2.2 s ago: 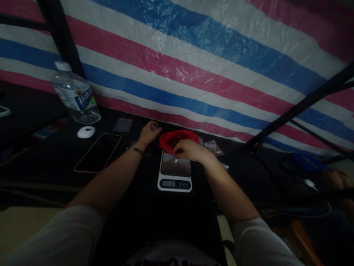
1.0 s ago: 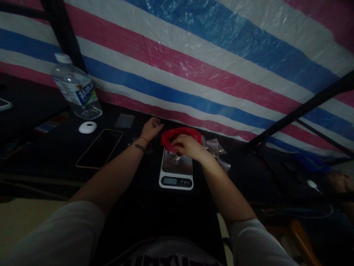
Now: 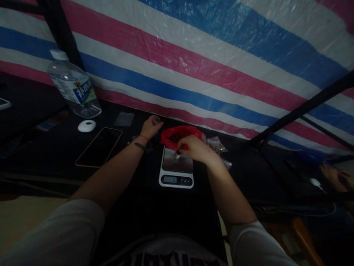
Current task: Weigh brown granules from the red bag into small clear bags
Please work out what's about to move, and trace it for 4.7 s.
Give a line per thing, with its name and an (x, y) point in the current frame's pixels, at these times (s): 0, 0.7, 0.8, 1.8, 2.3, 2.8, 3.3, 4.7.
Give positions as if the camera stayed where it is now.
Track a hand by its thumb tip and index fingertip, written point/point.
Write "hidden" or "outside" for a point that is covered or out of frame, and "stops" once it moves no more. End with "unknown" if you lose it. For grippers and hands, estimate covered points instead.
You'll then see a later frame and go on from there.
right hand: (181, 149)/(179, 150) (180, 155)/(177, 143) (180, 158)/(177, 145) (184, 140)/(180, 139) (176, 142)/(171, 138) (176, 141)/(171, 140) (176, 140)/(174, 138) (181, 152)/(180, 151)

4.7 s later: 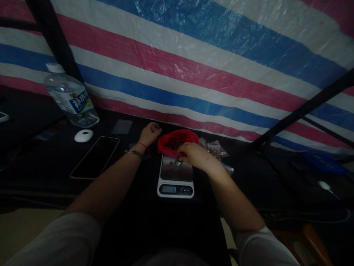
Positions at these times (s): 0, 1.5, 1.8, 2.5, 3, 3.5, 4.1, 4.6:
right hand: (180, 160)/(178, 158) (179, 151)/(176, 154) (177, 156)/(177, 158) (180, 151)/(177, 154) (179, 164)/(177, 153) (181, 164)/(179, 151) (172, 146)/(168, 143) (170, 148)/(166, 145)

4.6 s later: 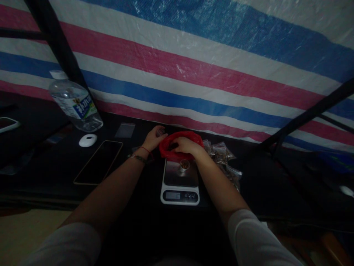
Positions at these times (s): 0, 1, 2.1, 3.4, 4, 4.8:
right hand: (173, 151)/(169, 148) (174, 149)/(170, 147) (180, 148)/(176, 147) (182, 146)/(178, 147) (189, 157)/(183, 160) (184, 165)/(179, 161)

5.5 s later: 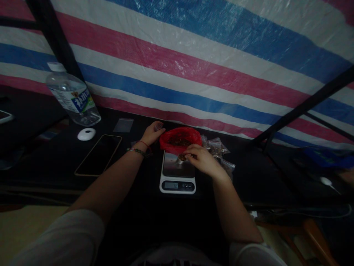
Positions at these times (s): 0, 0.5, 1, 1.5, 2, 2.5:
right hand: (187, 156)/(182, 156) (188, 156)/(182, 154) (186, 138)/(182, 137) (181, 145)/(176, 143) stops

